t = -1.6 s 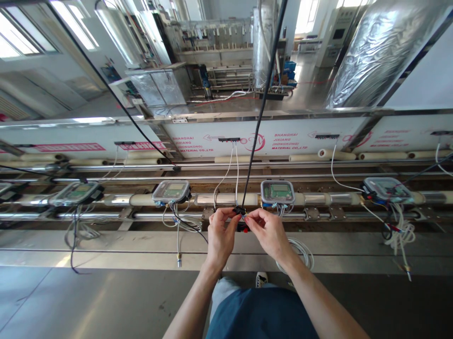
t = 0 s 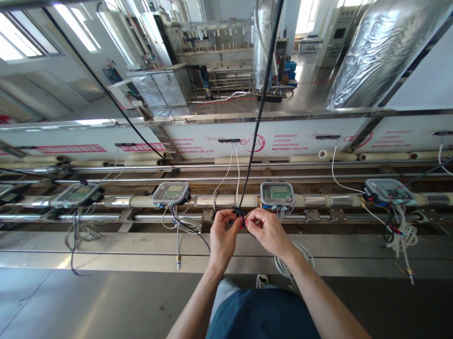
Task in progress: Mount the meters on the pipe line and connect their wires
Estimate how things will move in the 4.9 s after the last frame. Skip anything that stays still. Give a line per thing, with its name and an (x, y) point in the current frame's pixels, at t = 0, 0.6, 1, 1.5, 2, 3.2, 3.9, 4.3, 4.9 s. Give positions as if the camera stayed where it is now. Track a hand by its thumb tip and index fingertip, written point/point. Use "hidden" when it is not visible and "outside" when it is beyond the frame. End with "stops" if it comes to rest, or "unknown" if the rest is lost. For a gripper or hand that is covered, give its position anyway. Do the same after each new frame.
black and red terminal block on black cord: (239, 216) (240, 216) (243, 215) (238, 204) stops
black meter cable with thin wire ends: (197, 234) (197, 234) (197, 234) (185, 238) (141, 251) (82, 249) (80, 253) (86, 249) (94, 244)
left hand: (241, 218)/(233, 215) (241, 220)/(234, 215) (226, 233)/(224, 228) (194, 249)/(204, 243) (173, 255)/(173, 264) (149, 223)/(154, 231) (148, 228)/(153, 233) (153, 228)/(156, 232) (154, 226)/(157, 229)
right hand: (248, 223)/(247, 228) (249, 222)/(249, 226) (245, 225)/(246, 230) (221, 237)/(222, 235) (215, 242)/(222, 238) (149, 231)/(156, 236) (150, 235)/(156, 239) (154, 231)/(162, 234) (159, 227)/(165, 231)

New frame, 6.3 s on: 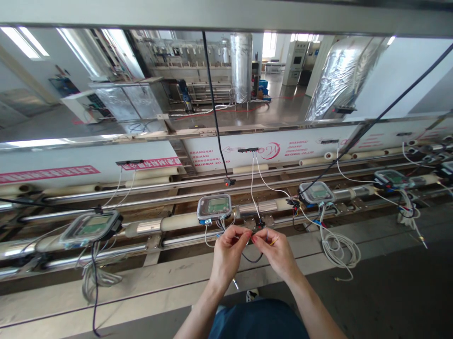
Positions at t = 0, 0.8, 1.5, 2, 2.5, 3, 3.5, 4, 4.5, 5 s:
black meter cable with thin wire ends: (258, 258) (263, 251) (265, 247) (261, 232) (258, 228) (258, 227) (257, 227) (256, 228) hidden hidden
black and red terminal block on black cord: (230, 182) (230, 182) (235, 192) (243, 212) stops
left hand: (250, 233)/(249, 238) (247, 223)/(246, 228) (234, 199)/(234, 190) (239, 218)/(232, 212) (248, 222)/(235, 218) (249, 221)/(234, 219) (248, 222)/(234, 215) (245, 223)/(236, 219) stops
right hand: (255, 237)/(255, 245) (263, 228)/(261, 232) (267, 224)/(266, 231) (259, 224)/(257, 225) (260, 225)/(260, 227) (260, 224)/(256, 225) (258, 225)/(254, 224) (258, 224)/(254, 225) (258, 223)/(252, 225) (256, 224)/(250, 226)

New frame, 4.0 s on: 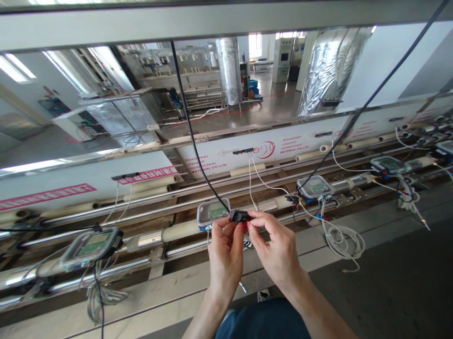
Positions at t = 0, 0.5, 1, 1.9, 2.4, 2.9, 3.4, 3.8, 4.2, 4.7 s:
black meter cable with thin wire ends: (253, 231) hidden hidden (252, 233) (260, 254) (269, 250) (271, 247) stops
black and red terminal block on black cord: (239, 217) (240, 217) (239, 218) (240, 219) (254, 222) (259, 222) (262, 216) (263, 213) (262, 215) (267, 213)
left hand: (242, 227)/(233, 224) (242, 228)/(233, 225) (241, 230)/(234, 224) (238, 229)/(229, 222) (237, 225)/(241, 222) (264, 227)/(267, 221) (273, 219)/(270, 216) (266, 218)/(263, 209) (265, 218)/(261, 210) (272, 216)/(264, 214)
right hand: (255, 227)/(251, 228) (255, 226)/(249, 228) (253, 227)/(247, 230) (246, 228)/(246, 234) (262, 245)/(260, 245) (279, 241)/(274, 239) (283, 231)/(276, 235) (280, 226)/(274, 233) (276, 224)/(272, 231) (275, 220)/(276, 231)

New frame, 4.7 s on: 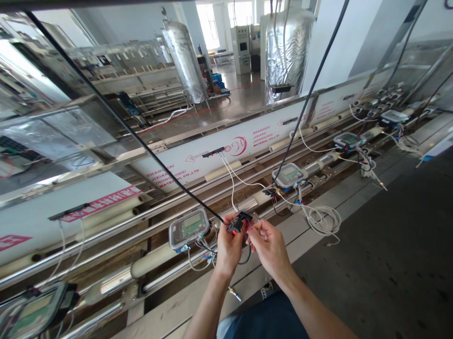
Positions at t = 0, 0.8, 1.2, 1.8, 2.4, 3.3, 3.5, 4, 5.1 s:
black meter cable with thin wire ends: (248, 257) (247, 257) (247, 259) (246, 256) (245, 258) (244, 259) (241, 251) (230, 227) hidden
black and red terminal block on black cord: (239, 222) (238, 224) (237, 225) (234, 221) (235, 221) (233, 219) (230, 212) (210, 205) hidden
left hand: (246, 223)/(239, 221) (242, 228)/(236, 224) (239, 229)/(235, 224) (238, 223)/(233, 219) (241, 224)/(234, 217) (242, 226)/(235, 217) (240, 225)/(235, 218) (193, 285)/(190, 272) outside
right hand: (249, 228)/(252, 238) (244, 229)/(247, 238) (242, 229)/(246, 238) (242, 229)/(245, 231) (245, 229)/(244, 239) (244, 226)/(244, 236) (247, 227)/(244, 237) (232, 250)/(236, 252) outside

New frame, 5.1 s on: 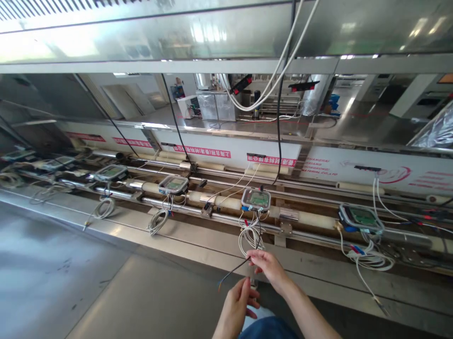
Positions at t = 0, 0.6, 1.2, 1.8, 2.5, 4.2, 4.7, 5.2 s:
black meter cable with thin wire ends: (239, 266) (258, 225) (235, 220) (228, 213) (234, 213) hidden hidden (242, 210)
left hand: (250, 278)/(255, 282) (259, 234)/(258, 246) (233, 202)/(234, 209) (226, 198)/(233, 198) (235, 197)/(236, 202) unknown
right hand: (250, 258)/(246, 257) (259, 213)/(254, 218) (234, 207)/(234, 215) (231, 202)/(229, 212) (238, 200)/(237, 207) unknown

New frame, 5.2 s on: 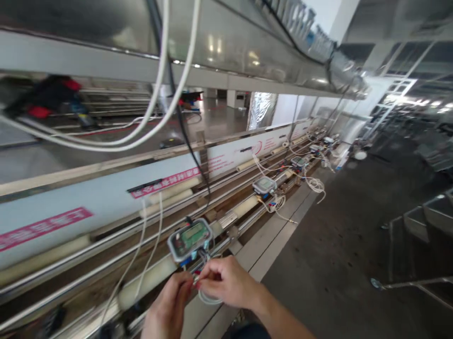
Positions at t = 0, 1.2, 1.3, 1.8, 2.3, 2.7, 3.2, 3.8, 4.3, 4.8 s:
black meter cable with thin wire ends: (198, 280) (226, 281) (220, 275) (216, 275) (223, 276) (221, 279) (216, 283) (219, 284) (217, 285) (222, 277)
black and red terminal block on black cord: (190, 221) (200, 255) (204, 259) (200, 274) (198, 266) (195, 267) (194, 267) (195, 269) (197, 270) (202, 269)
right hand: (198, 293)/(198, 291) (218, 263)/(220, 272) (214, 267)/(216, 276) (210, 269)/(211, 273) (214, 271)/(215, 276) (211, 272)/(211, 279) (207, 275)/(207, 280) (207, 276)/(204, 280) (206, 276)/(205, 282) (210, 272)/(208, 278)

